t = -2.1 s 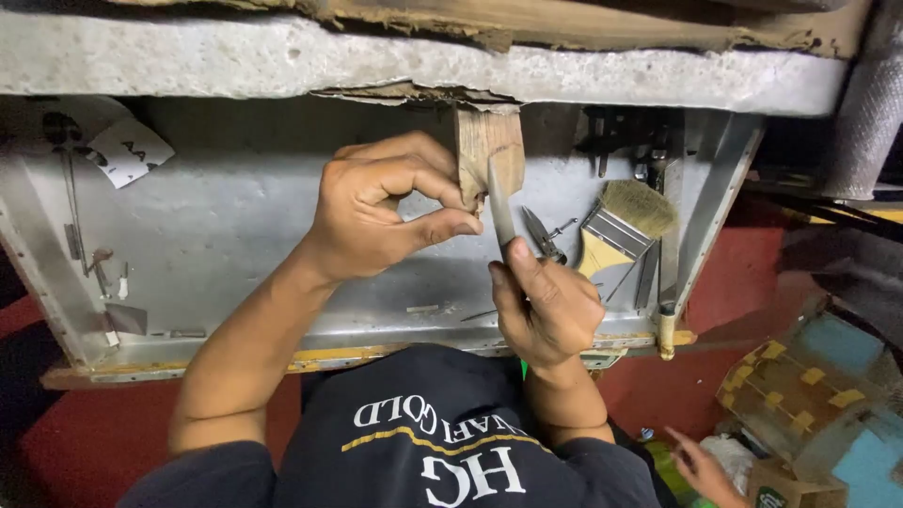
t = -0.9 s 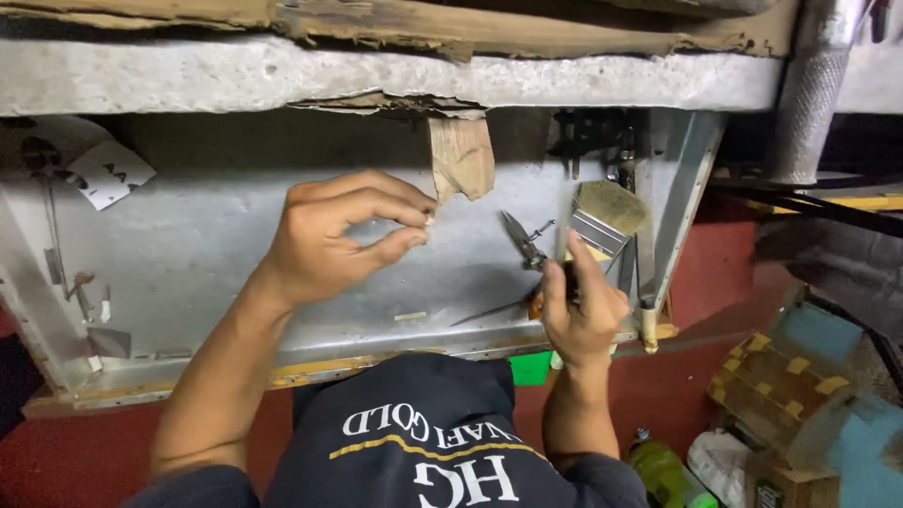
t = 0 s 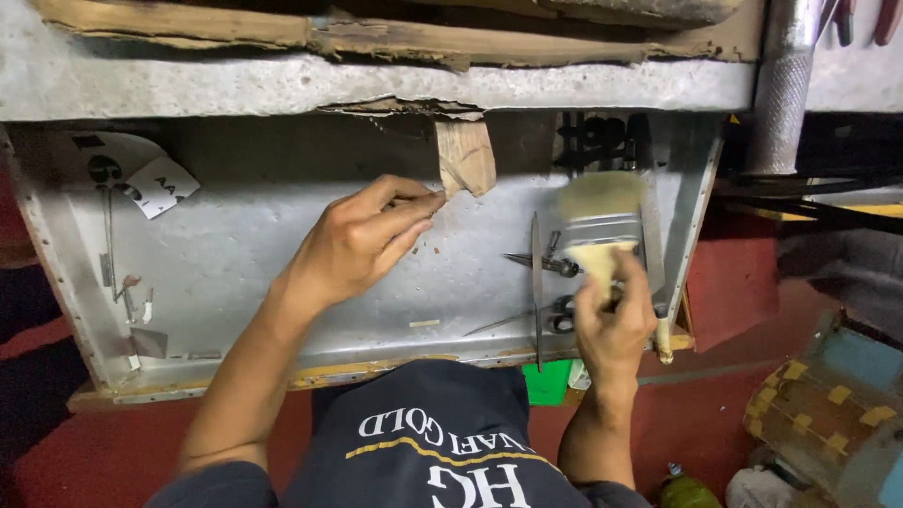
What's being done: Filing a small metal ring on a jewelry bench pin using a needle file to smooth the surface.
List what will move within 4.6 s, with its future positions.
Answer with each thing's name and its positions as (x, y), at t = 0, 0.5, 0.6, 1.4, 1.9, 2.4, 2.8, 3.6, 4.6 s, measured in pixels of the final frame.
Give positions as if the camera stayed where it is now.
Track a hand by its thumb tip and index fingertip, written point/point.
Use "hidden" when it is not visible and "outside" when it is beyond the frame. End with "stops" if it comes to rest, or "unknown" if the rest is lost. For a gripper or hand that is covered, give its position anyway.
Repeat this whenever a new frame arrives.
small metal ring: (442, 202) (437, 246) (437, 245) (444, 203) (453, 205) stops
tapered steel needle file: (538, 289) (538, 289) (538, 289) (536, 277) (495, 262) (477, 250) (477, 241) (487, 232) (487, 227)
wide paintbrush with orange-tipped handle: (600, 237) (571, 205) (602, 207) (589, 218) stops
left hand: (428, 218)/(441, 205) (444, 261)/(439, 201) (445, 259)/(432, 210) (452, 218)/(446, 204) (455, 216)/(451, 209) stops
right hand: (596, 278)/(616, 251) (562, 240)/(581, 218) (584, 238)/(611, 220) (536, 300)/(544, 283) (498, 282)/(527, 254) (478, 278)/(485, 258) (478, 269)/(484, 250) (489, 258)/(496, 242) (489, 258)/(496, 237)

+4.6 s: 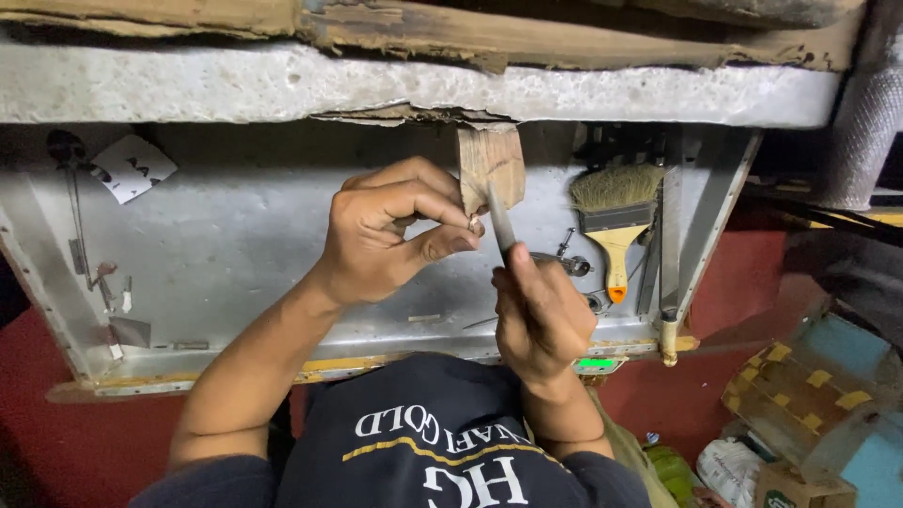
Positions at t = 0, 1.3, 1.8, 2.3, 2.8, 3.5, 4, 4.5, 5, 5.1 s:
small metal ring: (474, 224) (474, 223) (476, 220) (467, 229) (427, 242) (411, 248) (419, 254) (427, 260) (434, 265) (435, 265)
tapered steel needle file: (505, 240) (507, 241) (514, 254) (542, 245) (523, 314) stops
wide paintbrush with orange-tipped handle: (615, 224) (615, 224) (615, 224) (615, 224) (614, 222) (594, 239) (451, 350) (392, 335) (611, 238) (621, 240)
left hand: (481, 237)/(473, 229) (478, 234)/(472, 231) (477, 232)/(470, 221) (473, 241)/(465, 233) (438, 257)/(393, 219) (416, 258)/(413, 252) (364, 201)/(451, 195) (258, 216)/(329, 162) (432, 297)/(443, 271) (439, 283)/(442, 266)
right hand: (504, 268)/(514, 248) (508, 271)/(513, 251) (511, 277)/(519, 259) (532, 263)/(547, 242) (597, 257)/(627, 253) (592, 246)/(592, 231) (519, 283)/(506, 256) (416, 391)/(364, 294) (640, 220)/(618, 203) (647, 235)/(625, 212)

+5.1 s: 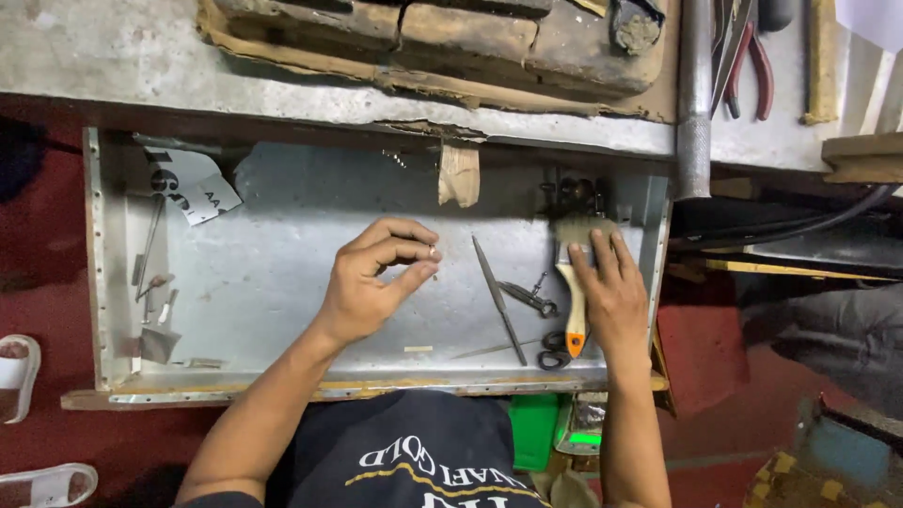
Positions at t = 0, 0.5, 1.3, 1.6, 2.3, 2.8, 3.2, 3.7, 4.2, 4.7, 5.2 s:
small metal ring: (432, 253) (427, 201) (455, 216) stops
tapered steel needle file: (498, 299) (493, 290) (489, 245) (487, 232) (477, 245) (474, 223) (480, 224) (481, 228) (476, 242) (481, 229) (478, 247)
left hand: (434, 267)/(437, 254) (437, 213)/(427, 205) (454, 224)/(454, 214) (464, 224)/(460, 215) (464, 223)/(459, 218) (458, 222)/(456, 219) (462, 226)/(458, 224) (463, 226)/(457, 224) (465, 222)/(460, 222) (456, 221)/(452, 213) (459, 225)/(453, 218)
right hand: (594, 264)/(574, 247) (494, 321)/(509, 310) (500, 290)/(503, 274) (492, 286)/(492, 265) (491, 294)/(486, 278) (489, 281)/(485, 264) (492, 284)/(490, 267) (493, 287)/(490, 271) (491, 297)/(486, 281) (490, 286)/(498, 261) (487, 298)/(491, 282)

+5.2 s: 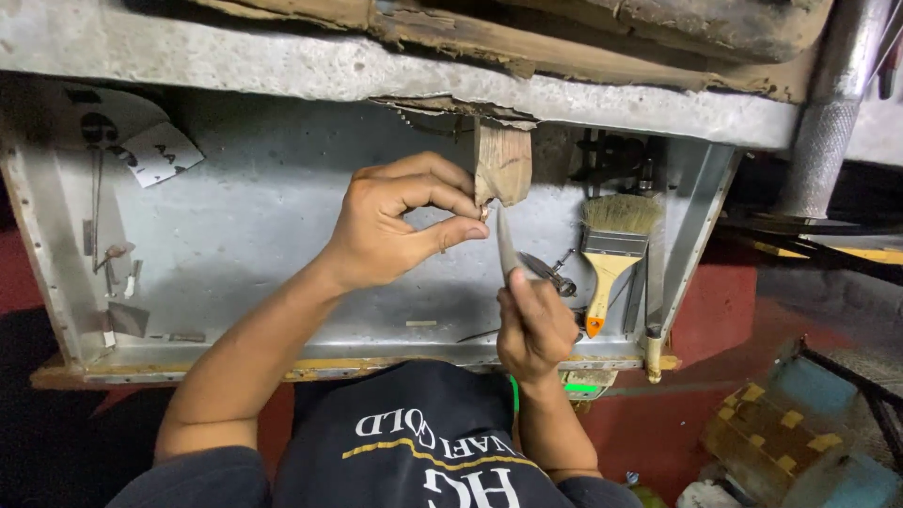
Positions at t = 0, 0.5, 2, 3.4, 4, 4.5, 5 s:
tapered steel needle file: (508, 257) (501, 263) (504, 252) (499, 233) (501, 224) (509, 228) (502, 244)
right hand: (506, 289)/(514, 274) (501, 292)/(505, 279) (507, 286)/(512, 270) (500, 275)/(505, 256) (503, 268)/(508, 250) (509, 270)/(516, 251) (502, 285)/(510, 267)

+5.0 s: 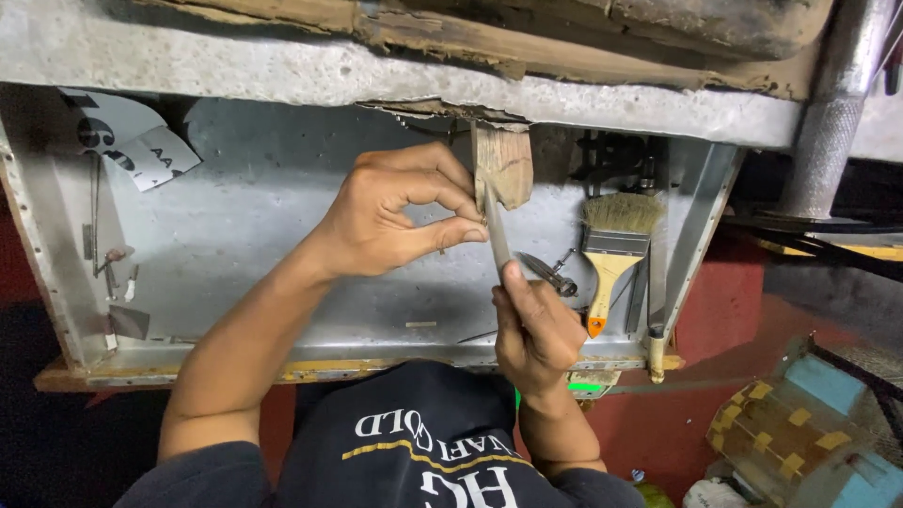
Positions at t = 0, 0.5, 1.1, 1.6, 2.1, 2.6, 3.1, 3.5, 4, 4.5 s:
tapered steel needle file: (499, 246) (498, 245) (499, 222) (505, 244) (498, 234) (505, 226) (499, 241) (497, 228) (511, 229) (498, 242)
right hand: (500, 286)/(508, 268) (497, 283)/(504, 267) (500, 269)/(508, 250) (502, 285)/(508, 267) (500, 278)/(504, 259) (502, 273)/(510, 253) (496, 282)/(503, 265) (499, 273)/(503, 255) (508, 271)/(516, 254) (499, 284)/(507, 264)

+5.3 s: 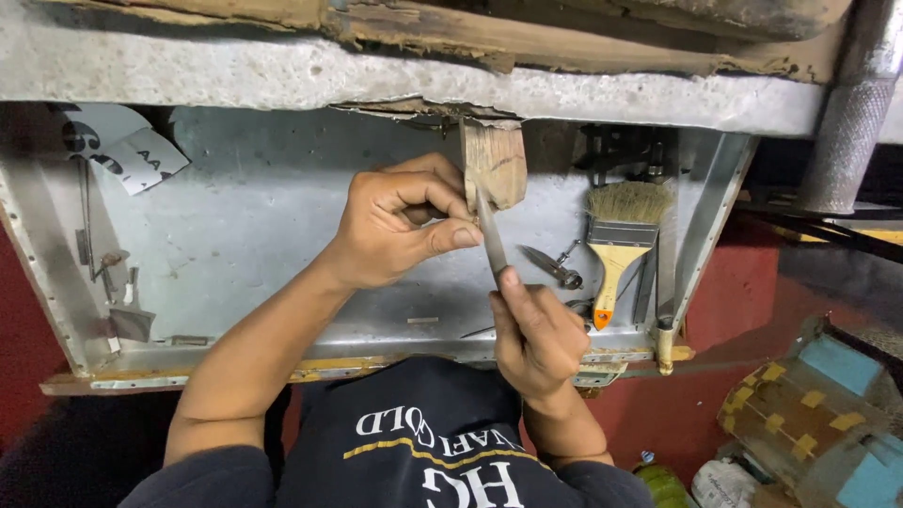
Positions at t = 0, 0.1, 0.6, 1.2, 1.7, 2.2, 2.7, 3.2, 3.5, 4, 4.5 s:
tapered steel needle file: (495, 253) (495, 239) (501, 263) (492, 249) (512, 232) (497, 261) (498, 254) (495, 247) (494, 240) (505, 242) (497, 248)
right hand: (498, 291)/(502, 275) (495, 279)/(504, 259) (505, 296)/(509, 281) (496, 286)/(499, 274) (504, 267)/(519, 244) (492, 284)/(499, 271) (496, 284)/(503, 269) (494, 280)/(501, 266) (495, 270)/(501, 256) (503, 276)/(509, 262) (500, 284)/(504, 271)

